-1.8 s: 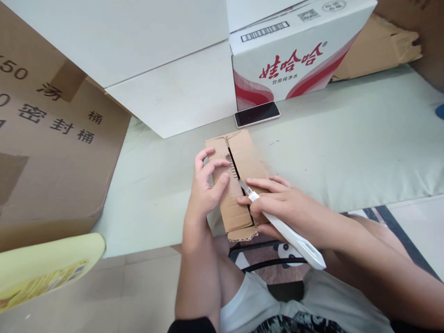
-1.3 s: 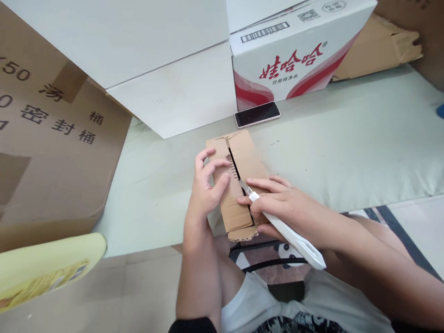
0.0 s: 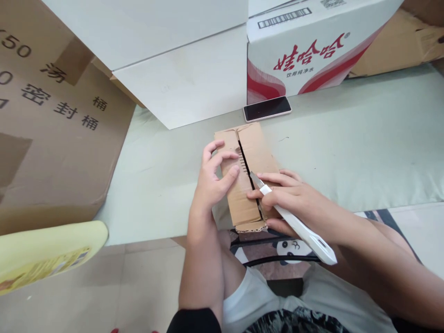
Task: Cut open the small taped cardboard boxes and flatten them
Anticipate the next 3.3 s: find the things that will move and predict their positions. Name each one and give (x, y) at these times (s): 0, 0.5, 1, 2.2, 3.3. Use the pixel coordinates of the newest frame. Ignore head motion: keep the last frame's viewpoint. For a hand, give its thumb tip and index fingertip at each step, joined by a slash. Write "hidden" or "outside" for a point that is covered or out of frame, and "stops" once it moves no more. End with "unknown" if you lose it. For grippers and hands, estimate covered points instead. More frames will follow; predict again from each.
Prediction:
small brown cardboard box: (246, 176) (247, 176) (246, 175) (254, 165) (248, 151)
white utility knife: (296, 223) (298, 224) (297, 222) (336, 196) (316, 180)
left hand: (240, 167)/(236, 159) (239, 165)/(236, 159) (237, 165)/(235, 158) (233, 158)/(240, 155) (222, 163)/(216, 163)
right hand: (265, 218)/(268, 215) (266, 218)/(271, 216) (266, 214)/(269, 213) (292, 187)/(310, 194) (296, 174)/(286, 171)

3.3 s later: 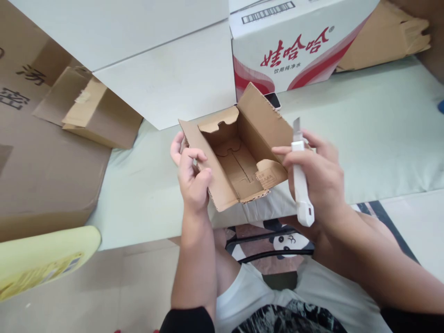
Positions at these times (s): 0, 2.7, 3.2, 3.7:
small brown cardboard box: (234, 151) hidden (225, 191) (238, 122)
white utility knife: (300, 178) (349, 169) (369, 183) (323, 162)
right hand: (282, 172)/(272, 170) (303, 184)/(314, 149) (343, 239)/(317, 170) (288, 152)/(295, 147)

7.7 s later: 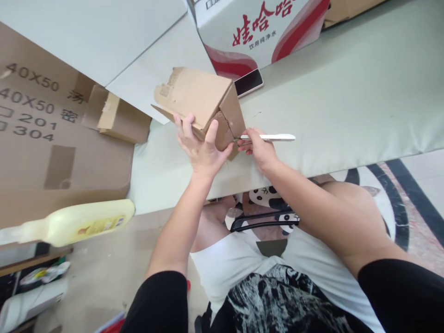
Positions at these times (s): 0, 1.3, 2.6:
small brown cardboard box: (205, 109) (205, 107) (183, 138)
white utility knife: (267, 138) (264, 145) (260, 131)
left hand: (230, 145)/(213, 122) (230, 142)/(217, 120) (171, 158)/(143, 163)
right hand: (242, 126)/(243, 136) (243, 134)/(245, 143) (266, 137)/(261, 124)

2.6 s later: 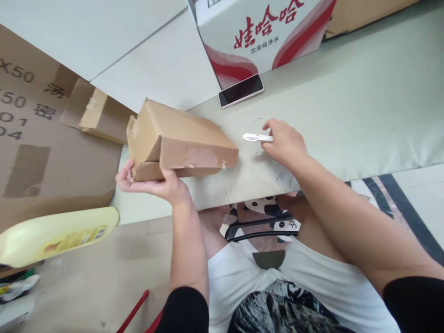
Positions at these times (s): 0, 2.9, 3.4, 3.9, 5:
small brown cardboard box: (179, 143) (220, 123) (256, 80) (318, 8) (318, 8)
white utility knife: (259, 138) hidden (244, 140) stops
left hand: (165, 165)/(131, 171) (150, 159)/(162, 152) (162, 155)/(175, 149) (161, 150)/(175, 146) (120, 190)/(125, 187)
right hand: (266, 144)/(262, 131) (267, 134)/(266, 129) unknown

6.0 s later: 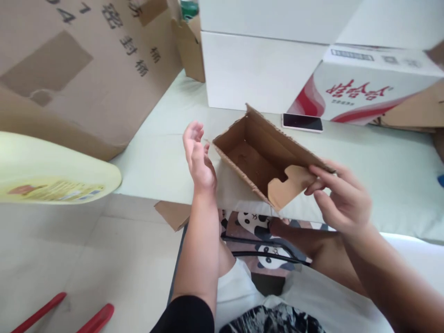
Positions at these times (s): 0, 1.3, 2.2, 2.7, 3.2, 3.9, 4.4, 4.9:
white utility knife: (353, 162) (353, 162) (353, 162) (353, 162) (353, 162) (353, 162) (411, 130) (394, 161)
small cardboard box with clear tape: (269, 159) (318, 157) (288, 163) (293, 121) (324, 147) (291, 155) (313, 160) (319, 164)
left hand: (193, 137)/(194, 130) (278, 124)/(268, 125) (276, 152)/(276, 139) unknown
right hand: (316, 191)/(311, 170) (348, 200)/(350, 201) (349, 167)/(327, 162) (353, 177)/(319, 150) (355, 167)/(337, 156) (327, 163)/(325, 157) (369, 142)/(377, 142) (375, 154)/(352, 151)

